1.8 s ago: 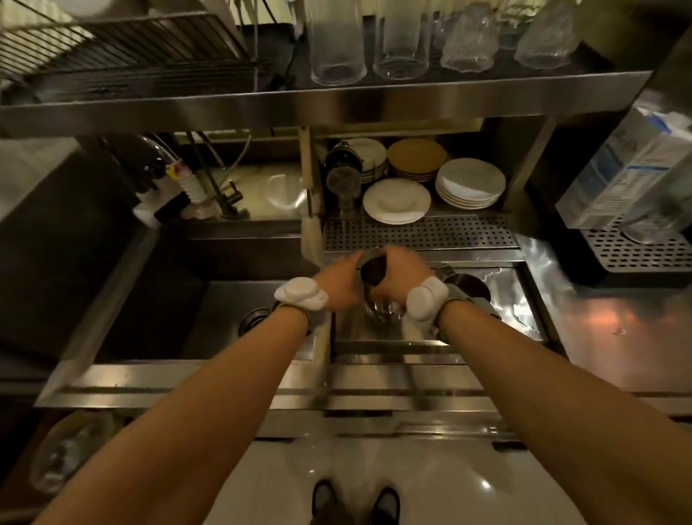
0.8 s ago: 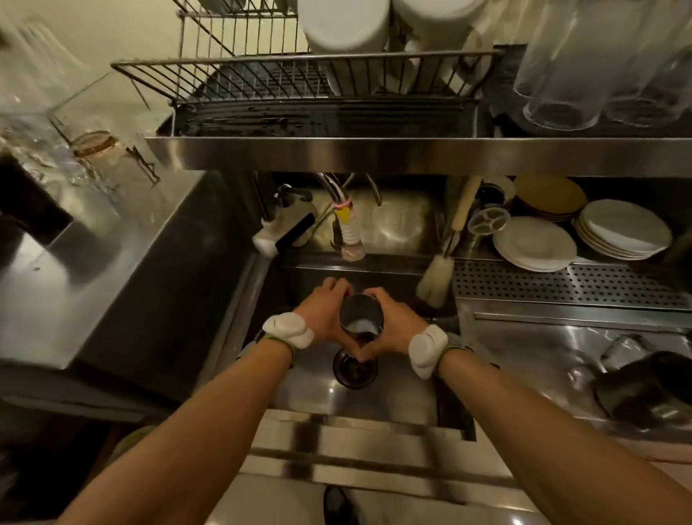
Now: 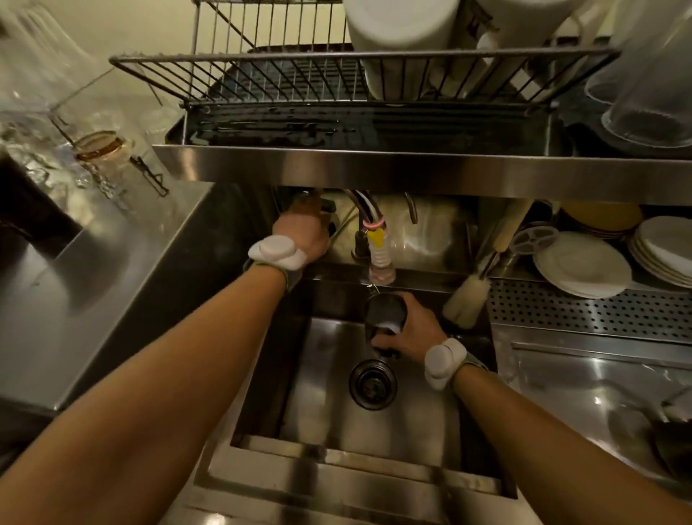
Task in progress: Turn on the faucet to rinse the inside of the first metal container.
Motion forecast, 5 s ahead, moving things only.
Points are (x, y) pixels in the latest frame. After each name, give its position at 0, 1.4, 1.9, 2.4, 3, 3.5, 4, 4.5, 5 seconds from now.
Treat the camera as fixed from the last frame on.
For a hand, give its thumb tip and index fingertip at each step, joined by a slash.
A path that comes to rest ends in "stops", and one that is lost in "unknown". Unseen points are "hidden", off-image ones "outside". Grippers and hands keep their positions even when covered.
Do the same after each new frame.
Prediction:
small steel pitcher with handle: (385, 319) (383, 304) (386, 312) (375, 308) (376, 313) (386, 313) (381, 316) (371, 326) (346, 324)
right hand: (371, 342)/(389, 295) (368, 321)/(387, 285) (373, 331)/(391, 288) (365, 332)/(380, 290) (368, 339)/(383, 297) (374, 333)/(392, 290) (374, 340)/(382, 292) (391, 348)/(395, 300) (399, 336)/(406, 305)

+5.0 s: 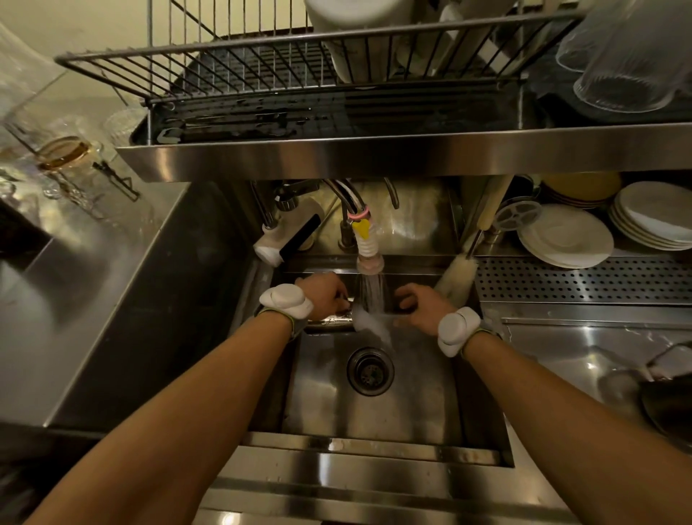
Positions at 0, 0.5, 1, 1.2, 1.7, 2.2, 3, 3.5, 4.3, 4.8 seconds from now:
small steel pitcher with handle: (337, 316) (332, 308) (360, 305) (375, 299) (375, 306) (382, 301) (378, 300) (379, 300) (353, 319) (340, 306)
left hand: (348, 303)/(344, 300) (350, 296)/(346, 294) (344, 291)/(341, 296) (347, 298)/(348, 300) (322, 310)/(330, 304) (322, 305)/(334, 303) (314, 301)/(327, 295) (330, 319)/(341, 297) (344, 306)/(339, 317) (342, 294)/(334, 297)
right hand: (391, 323)/(396, 292) (394, 321)/(397, 295) (389, 339)/(398, 298) (367, 332)/(389, 279) (360, 329)/(378, 289) (365, 322)/(388, 285) (364, 323)/(382, 283) (366, 323)/(382, 283) (382, 331)/(402, 297) (383, 323)/(401, 292)

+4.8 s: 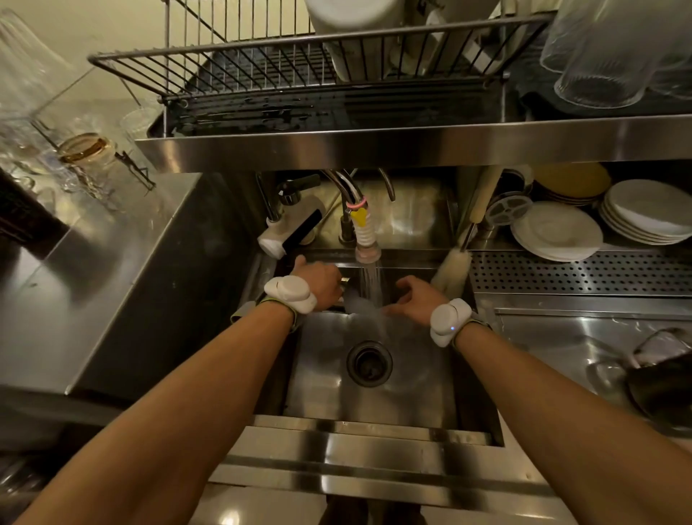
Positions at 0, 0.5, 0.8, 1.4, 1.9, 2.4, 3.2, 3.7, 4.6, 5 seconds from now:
small steel pitcher with handle: (339, 294) (341, 288) (346, 295) (380, 293) (369, 292) (370, 290) (373, 291) (372, 298) (341, 288) (340, 280)
left hand: (341, 282)/(333, 286) (338, 279)/(330, 286) (344, 283)/(339, 289) (335, 291)/(341, 295) (321, 300)/(328, 297) (321, 302)/(326, 297) (327, 306)/(332, 280) (353, 289)/(350, 297) (342, 276)/(334, 281) (338, 274)/(327, 281)
right hand: (379, 311)/(397, 282) (384, 306)/(400, 283) (386, 312)/(398, 292) (362, 313)/(383, 277) (353, 311)/(373, 276) (353, 307)/(374, 273) (358, 313)/(378, 276) (357, 313)/(371, 292) (380, 307)/(395, 286) (381, 307)/(392, 290)

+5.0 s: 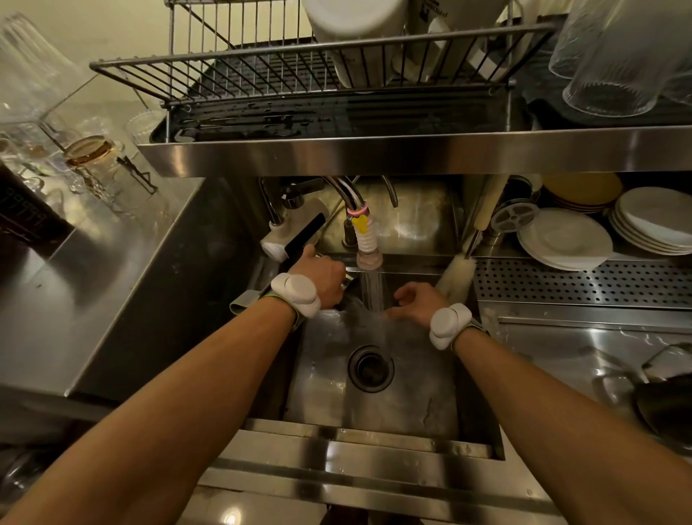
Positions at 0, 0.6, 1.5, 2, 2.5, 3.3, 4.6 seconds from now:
small steel pitcher with handle: (342, 286) (377, 300) (373, 299) (363, 298) (374, 295) (380, 294) (345, 299)
left hand: (340, 280)/(328, 287) (354, 298)/(359, 304) (318, 299)/(328, 298) (309, 300)/(318, 301) (315, 299)/(328, 296) (328, 297)/(341, 295) (349, 288)/(337, 300)
right hand: (383, 314)/(394, 296) (370, 327)/(394, 279) (356, 317)/(380, 281) (349, 318)/(369, 283) (356, 315)/(379, 281) (362, 317)/(385, 279) (386, 327)/(400, 303)

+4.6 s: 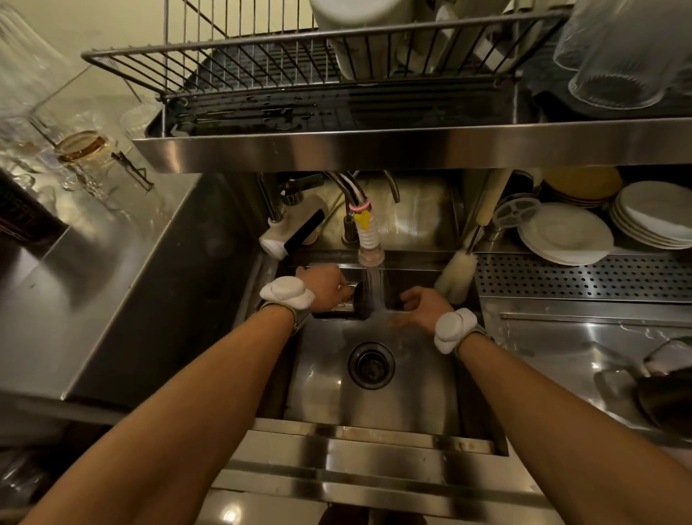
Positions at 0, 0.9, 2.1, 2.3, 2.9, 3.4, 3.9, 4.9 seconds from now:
small steel pitcher with handle: (346, 297) (340, 273) (369, 301) (372, 296) (371, 298) (370, 299) (349, 295) (329, 252)
left hand: (350, 285)/(338, 297) (342, 274)/(332, 278) (332, 280)/(334, 283) (330, 280)/(336, 285) (322, 286)/(334, 281) (337, 303)/(345, 287) (353, 280)/(346, 292) (340, 273)/(334, 277)
right hand: (388, 324)/(401, 300) (387, 317)/(396, 300) (357, 321)/(373, 283) (356, 313)/(380, 279) (355, 317)/(380, 283) (352, 313)/(378, 281) (368, 323)/(395, 289) (383, 311)/(404, 287)

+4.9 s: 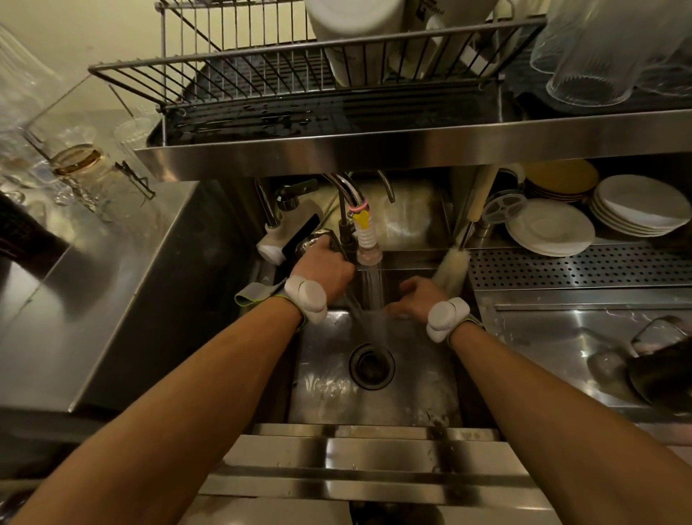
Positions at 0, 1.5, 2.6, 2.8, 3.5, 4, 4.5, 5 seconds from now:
small steel pitcher with handle: (328, 253) (374, 300) (339, 259) (349, 291) (373, 298) (371, 313) (370, 308) (373, 302)
left hand: (340, 273)/(334, 278) (332, 309)/(340, 306) (349, 283)/(346, 276) (356, 283)/(347, 294) (333, 275)/(353, 296) (363, 291)/(371, 309) (367, 287)/(368, 301) (375, 284)/(381, 299)
right hand: (383, 309)/(402, 285) (354, 315)/(379, 283) (381, 317)/(402, 295) (386, 317)/(400, 297) (360, 299)/(389, 288) (372, 295)/(380, 304) (374, 291)/(373, 301) (385, 288)/(371, 301)

